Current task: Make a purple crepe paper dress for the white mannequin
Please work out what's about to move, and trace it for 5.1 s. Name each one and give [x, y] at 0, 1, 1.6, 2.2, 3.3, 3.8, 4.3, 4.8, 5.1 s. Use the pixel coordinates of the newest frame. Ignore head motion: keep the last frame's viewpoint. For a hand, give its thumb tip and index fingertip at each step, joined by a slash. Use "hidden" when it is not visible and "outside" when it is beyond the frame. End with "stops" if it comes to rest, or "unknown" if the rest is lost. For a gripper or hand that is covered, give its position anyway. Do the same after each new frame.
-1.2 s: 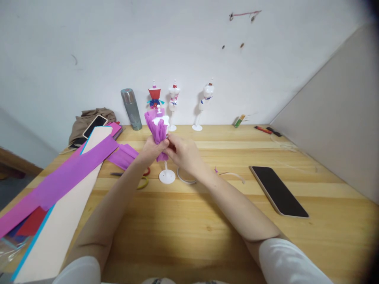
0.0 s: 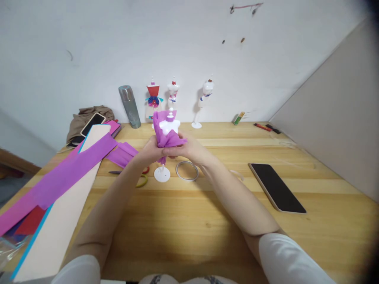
left hand: [175, 151]/[173, 149] [181, 151]/[179, 140] [179, 150]/[177, 144] [174, 145]/[171, 137] [178, 147]/[176, 137] [178, 148]/[177, 138] [168, 136]/[177, 133] [169, 135]/[176, 134] [175, 144]/[178, 139]
right hand: [161, 153]/[163, 143] [162, 143]/[167, 140] [160, 142]/[167, 141] [165, 139]/[170, 127] [167, 139]/[170, 137] [171, 138]/[173, 138] [175, 137]/[179, 139] stops

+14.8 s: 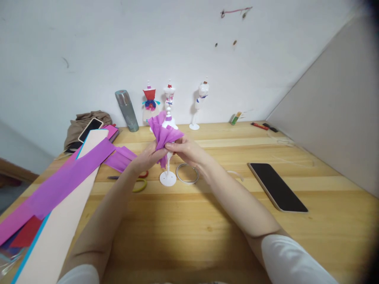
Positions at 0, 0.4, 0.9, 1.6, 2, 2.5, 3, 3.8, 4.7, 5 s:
pleated purple crepe paper: [164, 137] [164, 137] [165, 129] [167, 127] [166, 127] [167, 126] [164, 127] [164, 128] stops
right hand: [162, 147]/[165, 143] [162, 143]/[164, 144] [163, 137]/[163, 136] [164, 134]/[165, 131] [163, 135]/[164, 131] [164, 134]/[164, 128] unknown

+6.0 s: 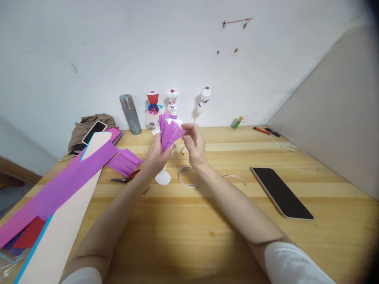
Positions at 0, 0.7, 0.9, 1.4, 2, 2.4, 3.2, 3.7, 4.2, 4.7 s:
pleated purple crepe paper: [169, 133] [170, 133] [170, 133] [170, 133] [169, 132] [170, 131] [172, 131] [188, 135] stops
white mannequin with purple collar: [168, 144] [171, 144] [170, 145] [169, 145] [169, 145] [170, 144] [172, 143] [180, 143] [176, 143] [175, 142]
left hand: [174, 144]/[169, 138] [172, 147]/[169, 140] [171, 148]/[169, 140] [173, 148]/[169, 139] [171, 150]/[169, 140] [172, 148]/[169, 136] [172, 146]/[170, 132] [179, 149]/[179, 133] [178, 147]/[176, 131] [175, 147]/[176, 130]
right hand: [182, 135]/[181, 131] [166, 146]/[164, 140] [166, 146]/[164, 140] [164, 144]/[163, 141] [165, 144]/[163, 136] [165, 143]/[163, 134] [171, 142]/[169, 125] [188, 144]/[188, 140] [187, 149]/[193, 134] [199, 134]/[196, 133]

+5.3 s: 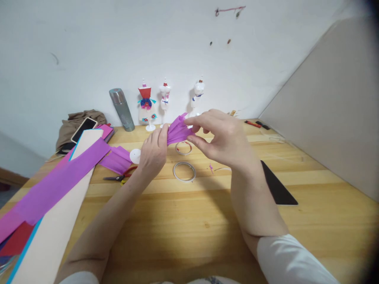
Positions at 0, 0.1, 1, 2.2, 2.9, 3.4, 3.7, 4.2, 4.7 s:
pleated purple crepe paper: [178, 131] [178, 131] [180, 132] [181, 136] [171, 126] [166, 126] [181, 139] [189, 153] [187, 151]
white mannequin with purple collar: [166, 137] [166, 137] [168, 137] [169, 139] [169, 136] [172, 144] [182, 161] [189, 173] [187, 171]
left hand: [164, 141]/[168, 124] [164, 141]/[168, 124] [167, 142]/[172, 126] [165, 143]/[173, 127] [168, 142]/[166, 129] [173, 141]/[170, 129] unknown
right hand: [189, 134]/[181, 127] [189, 135]/[179, 127] [190, 132]/[187, 141] [193, 134]/[191, 140] [195, 122]/[195, 109] [166, 144]/[164, 141] [180, 148]/[176, 149] [194, 160]/[178, 158] [191, 160]/[175, 157]

